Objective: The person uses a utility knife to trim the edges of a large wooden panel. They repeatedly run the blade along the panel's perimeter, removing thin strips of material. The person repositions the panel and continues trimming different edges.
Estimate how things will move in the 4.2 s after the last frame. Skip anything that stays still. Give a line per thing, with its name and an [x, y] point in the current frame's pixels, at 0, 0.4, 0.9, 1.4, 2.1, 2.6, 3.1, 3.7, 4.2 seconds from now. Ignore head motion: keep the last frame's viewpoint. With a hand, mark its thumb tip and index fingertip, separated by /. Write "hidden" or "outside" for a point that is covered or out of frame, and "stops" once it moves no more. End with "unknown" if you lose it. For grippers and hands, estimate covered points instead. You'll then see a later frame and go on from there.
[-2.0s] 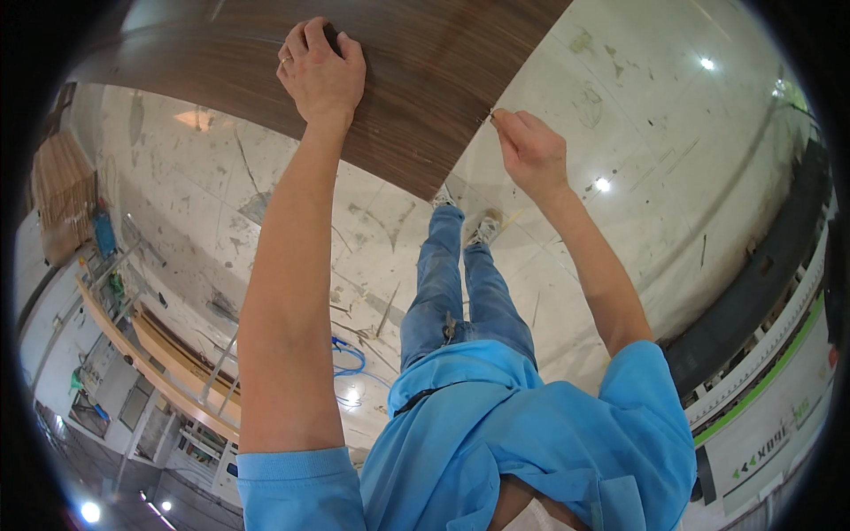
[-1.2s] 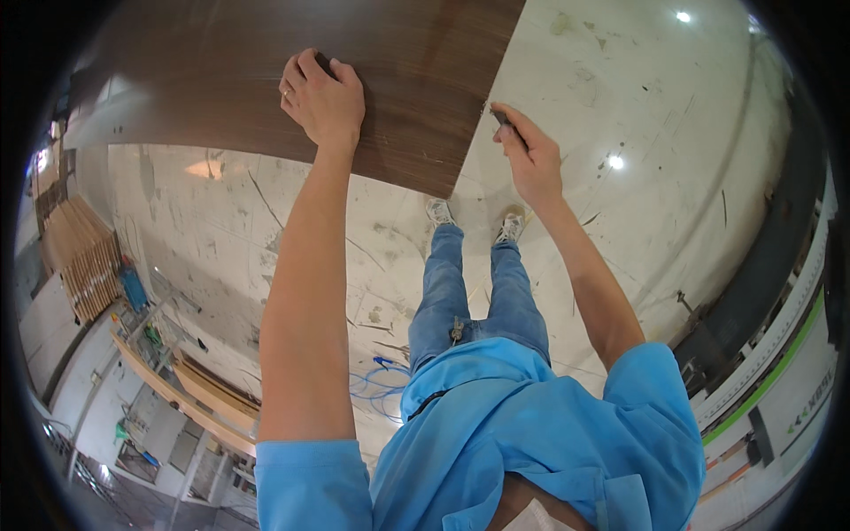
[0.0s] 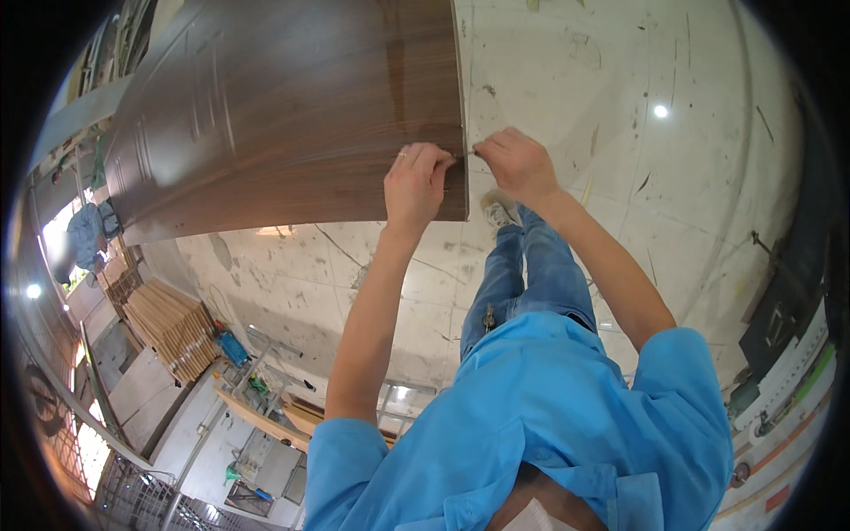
thin metal utility knife blade: [466, 154] [465, 139] [460, 136] [463, 150] [463, 129] [465, 142] [463, 142] [468, 126] [469, 178]
left hand: [446, 155]/[443, 152] [446, 146]/[440, 145] [441, 143]/[435, 144] [446, 152]/[440, 151] [440, 144]/[437, 144] [443, 155]/[440, 154] [441, 157]/[440, 156] [452, 137]/[452, 138] [451, 191]/[449, 192]
right hand: [487, 150]/[477, 144] [484, 138]/[479, 134] [486, 138]/[477, 135] [486, 145]/[478, 140] [491, 142]/[480, 133] [492, 150]/[482, 142] [492, 156]/[481, 146] [485, 134]/[477, 126] [487, 192]/[478, 182]

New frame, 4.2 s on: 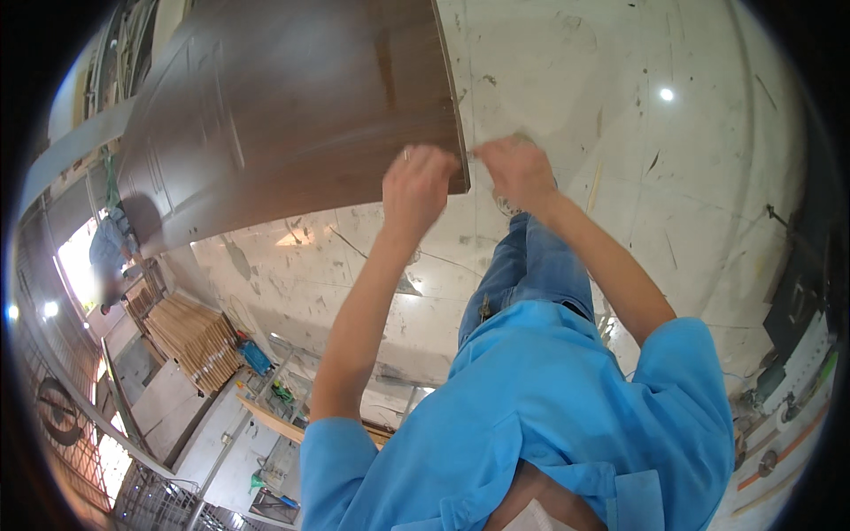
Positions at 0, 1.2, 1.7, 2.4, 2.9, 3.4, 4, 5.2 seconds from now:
thin metal utility knife blade: [467, 154] outside outside outside outside outside outside outside
left hand: [449, 167]/[448, 168] [399, 21]/[385, 0] [304, 124]/[286, 120] stops
right hand: [488, 168]/[478, 158] outside outside outside outside outside outside outside

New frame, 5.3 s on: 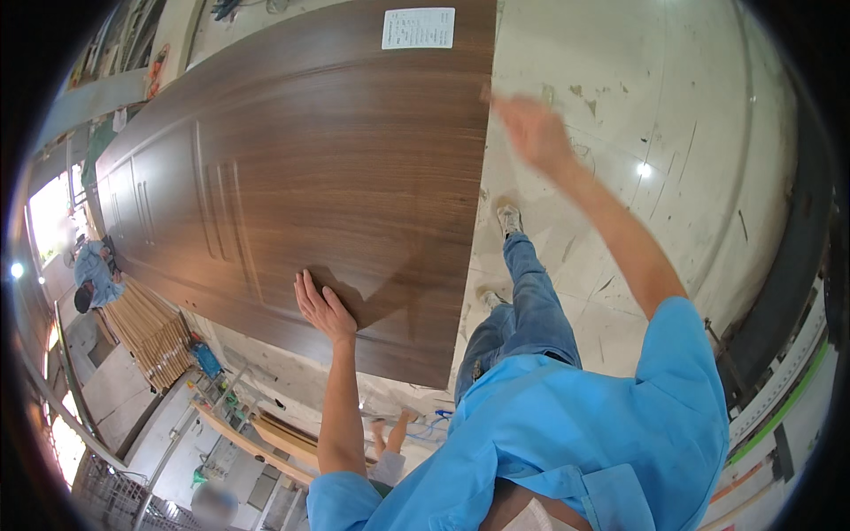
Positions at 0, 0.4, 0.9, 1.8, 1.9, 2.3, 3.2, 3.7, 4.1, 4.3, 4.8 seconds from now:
thin metal utility knife blade: [489, 96] [476, 185] [476, 155] [465, 264] [466, 249] [467, 225] [449, 340] [452, 334] [454, 322] [451, 344] [444, 366]
right hand: [502, 118]/[482, 97] [489, 203]/[472, 186] [490, 183]/[471, 160] [477, 279]/[457, 268] [480, 260]/[461, 245] [483, 239]/[465, 226] [464, 342]/[446, 340] [466, 336]/[447, 331] [470, 333]/[448, 328] [465, 354]/[446, 353] [464, 366]/[441, 363]

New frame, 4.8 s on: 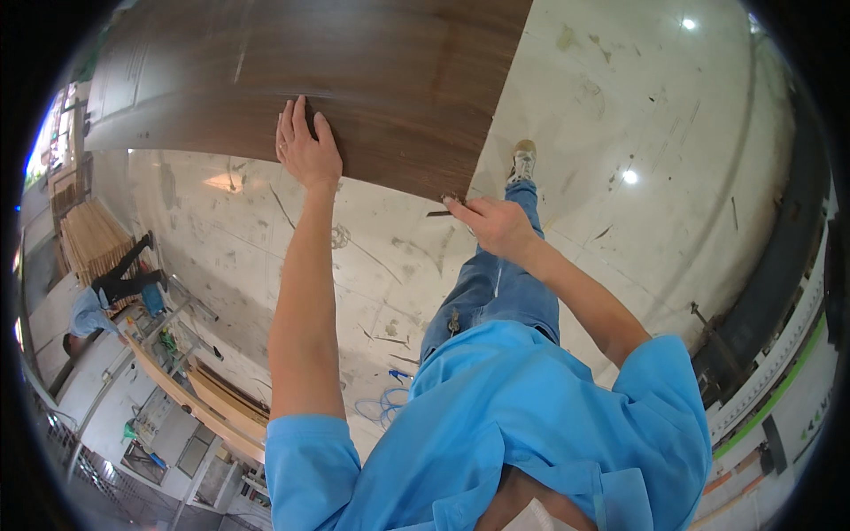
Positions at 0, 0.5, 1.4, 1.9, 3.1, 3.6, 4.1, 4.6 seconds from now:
thin metal utility knife blade: [452, 200] [529, 89] [490, 123] hidden [493, 239] [582, 251] [573, 208] [584, 177]
left hand: [319, 114]/[301, 96] [317, 121]/[298, 103] [332, 113]/[305, 95] [409, 313]/[403, 304] [506, 235]/[509, 233] [591, 260]/[595, 262] [587, 243]/[576, 246] [600, 173]/[597, 176]
right hand: [477, 208]/[450, 191] [516, 109]/[516, 95] [496, 140]/[483, 115] [477, 191]/[458, 174] [524, 237]/[495, 230] [600, 244]/[572, 240] [594, 207]/[578, 204] [613, 177]/[583, 170]

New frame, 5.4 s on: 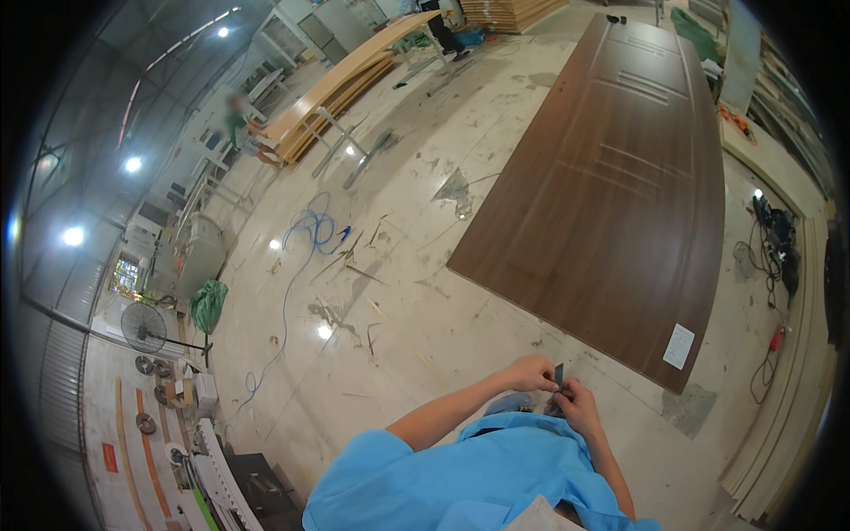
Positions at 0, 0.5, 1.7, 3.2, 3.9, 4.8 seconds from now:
thin metal utility knife blade: [559, 376] [620, 380] [674, 409] [661, 410] [698, 418] [716, 360]
left hand: [553, 390]/[549, 385] [539, 389]/[527, 389] [661, 413]/[662, 410] [654, 404]/[653, 402] [662, 396]/[682, 375] [688, 350]/[698, 326]
right hand: [556, 396]/[553, 390] [613, 390]/[611, 391] [699, 400]/[699, 410] [672, 414]/[670, 412] [699, 424]/[692, 426] [714, 370]/[711, 369]

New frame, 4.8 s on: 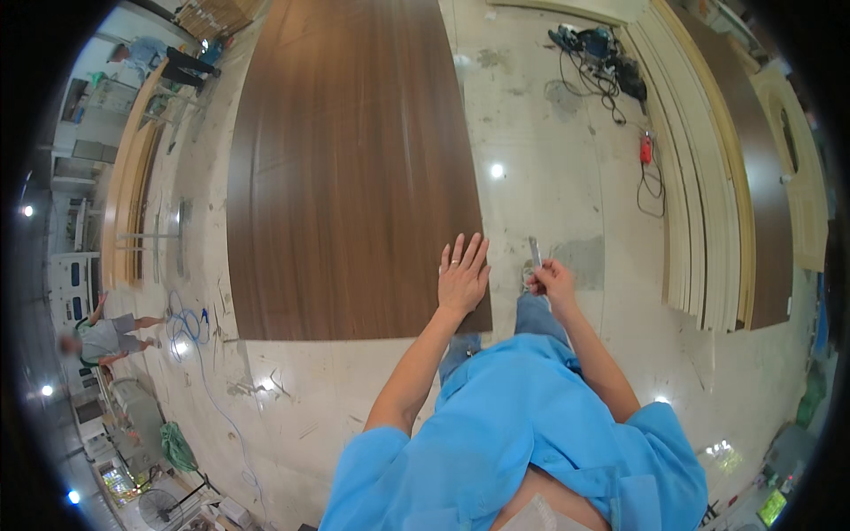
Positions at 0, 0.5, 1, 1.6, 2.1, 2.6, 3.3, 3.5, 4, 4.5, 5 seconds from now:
thin metal utility knife blade: [537, 254] [618, 161] [576, 96] [549, 16] outside outside outside outside outside stops
left hand: [487, 268]/[484, 239] [468, 165]/[457, 142] [452, 92]/[442, 74] [443, 10]/[429, 2] outside outside outside outside stops
right hand: [539, 266]/[536, 266] [616, 172]/[615, 173] [577, 103]/[577, 106] [549, 18]/[549, 21] outside outside outside outside outside stops

